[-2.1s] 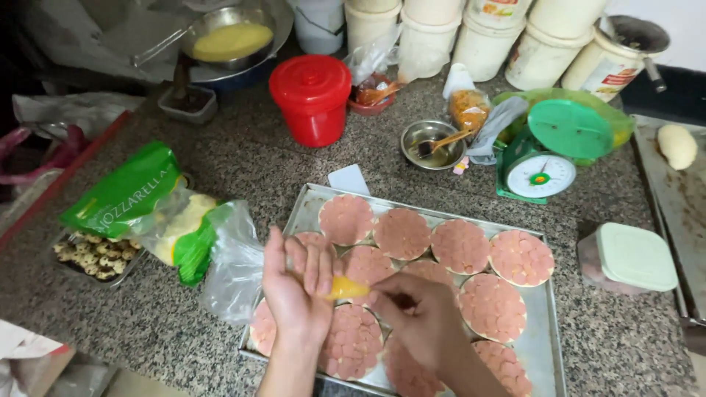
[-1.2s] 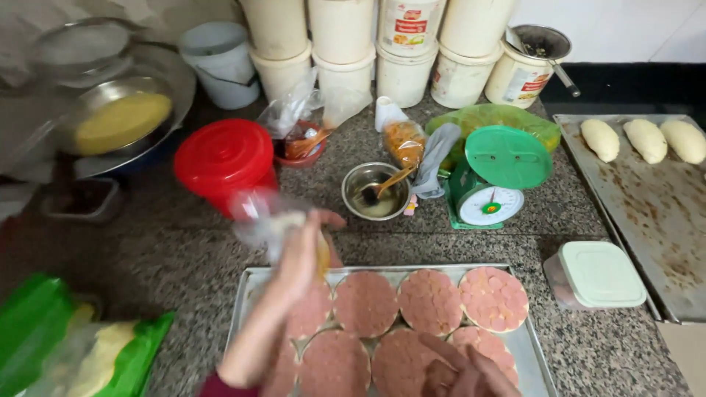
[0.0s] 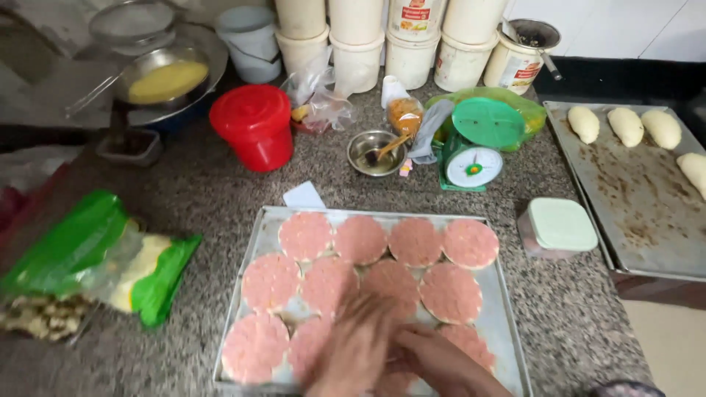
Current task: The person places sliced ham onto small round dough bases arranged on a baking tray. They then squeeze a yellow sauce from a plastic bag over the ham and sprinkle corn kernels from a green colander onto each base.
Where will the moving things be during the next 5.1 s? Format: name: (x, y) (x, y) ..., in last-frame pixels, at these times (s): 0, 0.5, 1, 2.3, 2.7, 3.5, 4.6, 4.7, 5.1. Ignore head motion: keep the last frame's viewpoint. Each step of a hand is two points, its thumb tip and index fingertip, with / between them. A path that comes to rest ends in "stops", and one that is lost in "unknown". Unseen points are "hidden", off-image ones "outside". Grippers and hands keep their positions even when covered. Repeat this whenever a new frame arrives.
dark patterned cloth: (629, 390) (629, 390) (629, 390) (629, 390) outside hidden hidden hidden hidden
left hand: (392, 330)/(401, 310) outside (246, 373)/(257, 373) (414, 357)/(388, 367) outside outside outside unknown
right hand: (389, 337)/(376, 342) (522, 328)/(519, 321) (503, 325)/(510, 320) outside/(576, 390) outside outside outside outside outside

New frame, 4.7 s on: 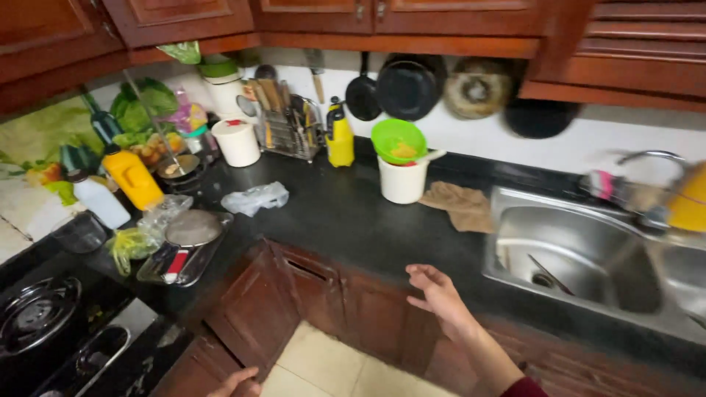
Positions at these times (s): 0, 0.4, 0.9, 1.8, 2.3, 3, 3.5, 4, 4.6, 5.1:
green colander of corn: (398, 141) (398, 141) (398, 141) (366, 158) (264, 249) hidden hidden hidden hidden hidden
white plastic bucket: (403, 181) (403, 181) (403, 181) (380, 196) (312, 282) outside hidden hidden hidden hidden
red scoop with white handle: (419, 160) (419, 160) (419, 160) (398, 163) (312, 231) outside hidden hidden hidden hidden
right hand: (414, 269)/(406, 269) (407, 194)/(406, 200) (406, 192)/(411, 179) (394, 168)/(390, 170) (314, 249)/(313, 248) outside unknown

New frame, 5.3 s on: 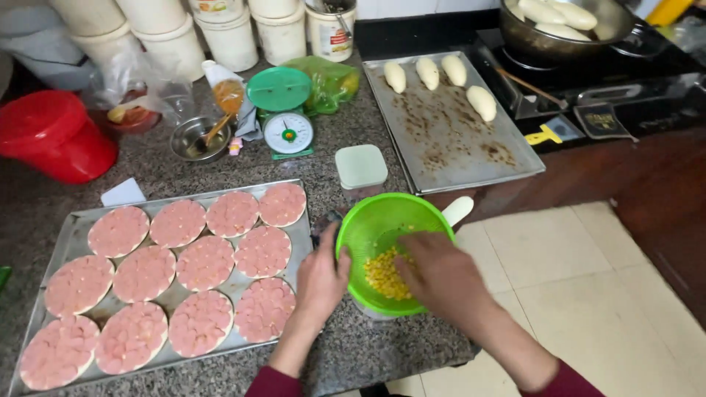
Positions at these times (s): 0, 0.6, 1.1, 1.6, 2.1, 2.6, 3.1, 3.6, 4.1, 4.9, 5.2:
green colander of corn: (395, 253) (417, 255) stops
handful of corn kernels: hidden hidden hidden (381, 245) (151, 260) (122, 227) (126, 236) (124, 232) (128, 233) (119, 231) (119, 231)
left hand: (346, 253)/(338, 228) (348, 255)/(345, 228) (319, 256)/(315, 235) (270, 258)/(276, 247) (147, 267)/(141, 253) (115, 227)/(119, 220) (102, 214)/(112, 219) (97, 225)/(107, 225) (105, 237)/(118, 234) (82, 238)/(96, 227) (120, 227)/(131, 222)
right hand: (405, 259)/(409, 242) (369, 262)/(383, 265) (393, 231)/(395, 244) (368, 203)/(371, 238) (151, 242)/(146, 251) (131, 228)/(136, 231) (145, 221)/(148, 218) (143, 221)/(147, 218) (141, 224)/(143, 222) (152, 226)/(149, 223) (171, 219)/(164, 229)

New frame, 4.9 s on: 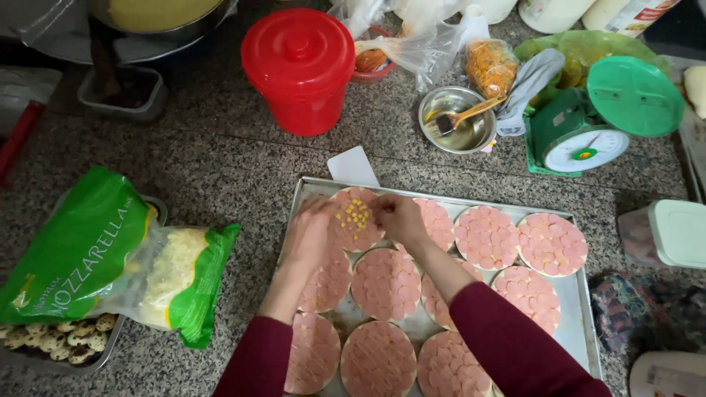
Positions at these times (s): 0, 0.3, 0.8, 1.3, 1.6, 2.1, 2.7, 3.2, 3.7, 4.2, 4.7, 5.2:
handful of corn kernels: hidden hidden hidden hidden hidden outside (468, 258) (429, 229) stops
left hand: (329, 222)/(341, 210) (400, 238)/(406, 231) outside outside outside outside/(688, 375) (460, 268)/(456, 249) (435, 224)/(428, 222) (426, 214)/(428, 214) (424, 226)/(424, 238) (418, 246)/(428, 239) (416, 231)/(421, 227)
right hand: (376, 214)/(370, 207) (459, 244)/(446, 254) outside outside outside outside (458, 236)/(458, 247) (417, 232)/(421, 224) (431, 216)/(424, 210) (431, 228)/(425, 218) (433, 216)/(430, 214) (434, 226)/(428, 221)

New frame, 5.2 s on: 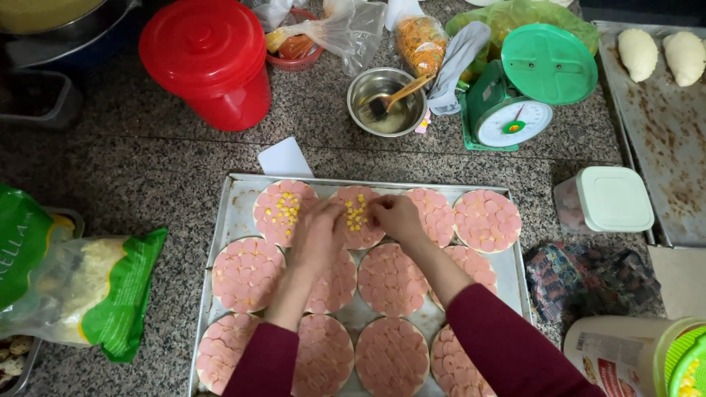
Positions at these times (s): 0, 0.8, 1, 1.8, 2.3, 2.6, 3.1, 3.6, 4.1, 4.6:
left hand: (343, 218)/(349, 213) (363, 218)/(362, 225) (356, 220)/(357, 223) (358, 249)/(359, 258) (352, 248)/(354, 266) (358, 248)/(359, 259) (360, 253)/(347, 243) (367, 227)/(355, 233) (345, 218)/(348, 210) (397, 242)/(408, 234)
right hand: (368, 211)/(365, 206) (362, 221)/(368, 217) (367, 217)/(371, 216) (392, 216)/(389, 218) (388, 220)/(383, 221) (391, 222)/(386, 223) (387, 223)/(381, 225) (386, 220)/(382, 221) (384, 218)/(375, 214) (526, 307)/(501, 308)

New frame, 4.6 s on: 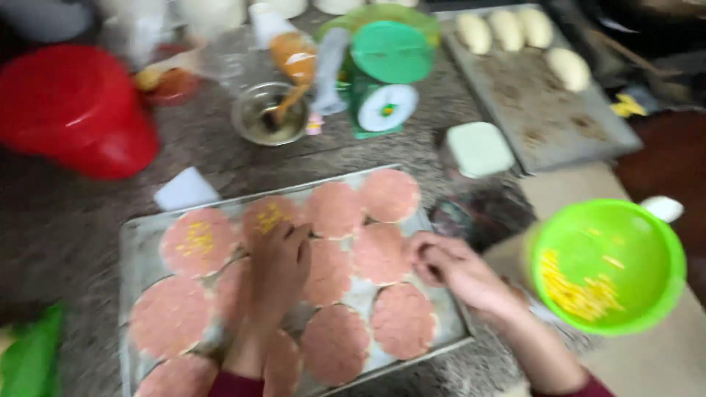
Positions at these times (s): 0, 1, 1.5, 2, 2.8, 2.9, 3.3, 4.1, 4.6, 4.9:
green colander of corn: (607, 266) (560, 257) (574, 259) (586, 267) stops
handful of corn kernels: hidden hidden hidden (584, 270) (344, 217) (339, 211) stops
left hand: (308, 236)/(317, 226) (523, 263)/(515, 231) (547, 270)/(515, 234) (512, 272)/(502, 252) (341, 216)/(341, 208) (342, 210)/(344, 205) (332, 206)/(334, 198) (337, 220)/(341, 218) (319, 213)/(328, 206) (319, 209)/(326, 204)
right hand: (424, 254)/(405, 262) (536, 281)/(526, 283) (582, 240)/(574, 259) (562, 242)/(573, 272) (335, 208)/(335, 212) (336, 207)/(334, 209) (339, 203)/(338, 202) (348, 214)/(342, 210) (344, 200)/(345, 198) (344, 199)/(345, 202)

